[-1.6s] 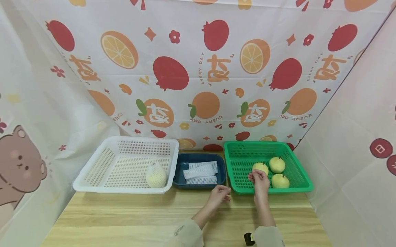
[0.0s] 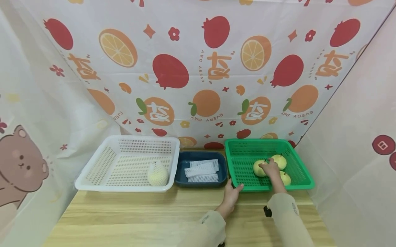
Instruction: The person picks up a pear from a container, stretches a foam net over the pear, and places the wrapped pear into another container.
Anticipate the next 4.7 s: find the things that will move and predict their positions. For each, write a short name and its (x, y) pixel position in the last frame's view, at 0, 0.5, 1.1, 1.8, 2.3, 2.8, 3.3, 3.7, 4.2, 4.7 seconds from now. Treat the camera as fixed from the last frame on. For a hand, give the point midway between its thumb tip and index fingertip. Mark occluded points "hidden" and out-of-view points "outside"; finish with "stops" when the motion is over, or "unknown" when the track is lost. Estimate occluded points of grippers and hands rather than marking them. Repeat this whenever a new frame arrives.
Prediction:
yellow pear: (260, 168) (260, 168) (256, 174) (252, 175) (251, 172) (238, 176) (218, 197) (207, 203) (205, 209) (206, 212)
left hand: (227, 182) (227, 182) (227, 182) (227, 182) (227, 182) (225, 184) (209, 197) (199, 204) (195, 211) (195, 216)
right hand: (254, 162) (248, 163) (242, 169) (239, 170) (237, 166) (222, 171) (202, 193) (196, 201) (193, 208) (192, 212)

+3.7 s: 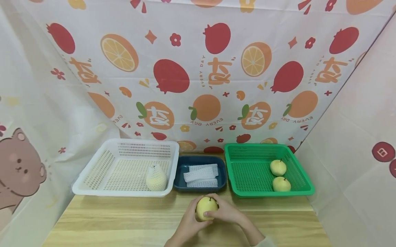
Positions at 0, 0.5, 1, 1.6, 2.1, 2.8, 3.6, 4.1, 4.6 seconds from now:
yellow pear: (207, 209) (204, 215) (205, 218) stops
left hand: (198, 210) (194, 217) (194, 221) (193, 221) (186, 208) (177, 190) (182, 191) (173, 186) (173, 185)
right hand: (195, 206) (192, 213) (191, 217) (192, 217) (201, 209) (201, 190) (210, 191) (198, 189) (193, 179)

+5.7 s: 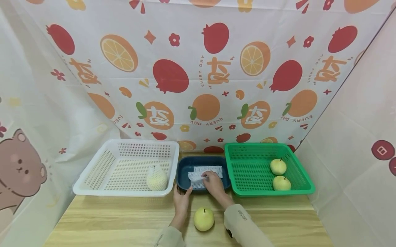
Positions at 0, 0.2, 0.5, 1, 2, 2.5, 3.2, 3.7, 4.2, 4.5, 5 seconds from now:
white foam net sleeve: (201, 176) (201, 175) (199, 173) (201, 172) (203, 190) (198, 195) (205, 205) (206, 209) (204, 213) stops
left hand: (173, 185) (173, 185) (173, 185) (174, 187) (186, 194) (184, 193) (194, 196) (191, 201) (188, 205) (186, 208) (185, 207)
right hand: (192, 179) (192, 177) (192, 175) (195, 176) (199, 191) (199, 193) (198, 196) (198, 198) (198, 204) stops

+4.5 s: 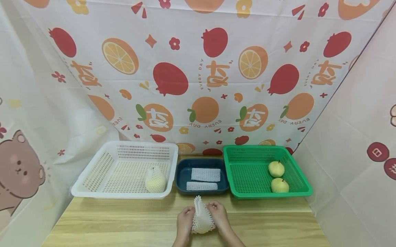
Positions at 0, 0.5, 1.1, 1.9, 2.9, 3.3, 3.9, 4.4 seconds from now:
left hand: (185, 210) (184, 209) (183, 211) (181, 214) (191, 218) (193, 220) stops
right hand: (196, 207) (198, 207) (199, 210) (200, 212) (199, 212) (202, 211) (195, 220) (195, 221)

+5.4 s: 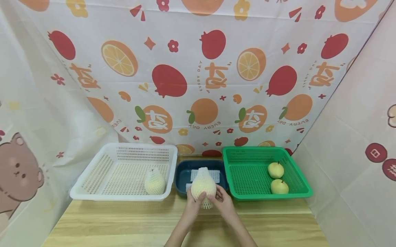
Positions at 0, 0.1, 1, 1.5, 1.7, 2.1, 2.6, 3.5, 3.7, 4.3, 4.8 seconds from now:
yellow pear: (204, 188) (204, 188) (206, 187) (205, 190) (205, 193) (204, 195) (209, 195) (213, 196) (213, 198) (207, 196) (202, 196)
white foam net sleeve: (204, 187) (204, 187) (206, 187) (205, 191) (205, 193) (204, 195) (209, 196) (213, 197) (213, 198) (207, 198) (203, 199)
left hand: (189, 188) (189, 187) (188, 188) (190, 192) (192, 194) (193, 197) (192, 198) (191, 200) (189, 197) (190, 198) (186, 198)
right hand: (201, 190) (201, 190) (202, 190) (201, 193) (201, 194) (200, 195) (206, 193) (209, 192) (209, 191) (206, 194) (203, 196)

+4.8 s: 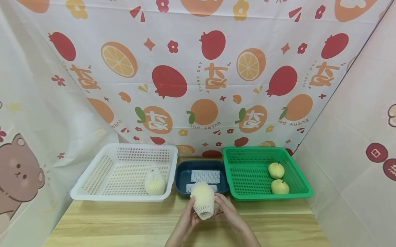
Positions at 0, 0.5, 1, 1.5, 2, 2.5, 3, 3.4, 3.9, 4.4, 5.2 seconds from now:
yellow pear: (202, 197) (202, 197) (207, 200) (211, 207) (209, 205) (211, 204) (207, 209) (206, 207) (190, 198) (166, 192) (152, 193)
white foam net sleeve: (203, 200) (202, 196) (207, 200) (210, 207) (209, 206) (211, 205) (207, 210) (206, 208) (191, 200) (166, 192) (152, 193)
left hand: (186, 198) (187, 199) (193, 204) (196, 210) (194, 208) (191, 208) (191, 207) (193, 208) (178, 201) (150, 192) (136, 192)
right hand: (203, 196) (202, 196) (199, 199) (202, 206) (204, 199) (208, 197) (200, 198) (199, 198) (192, 196) (173, 197) (160, 190)

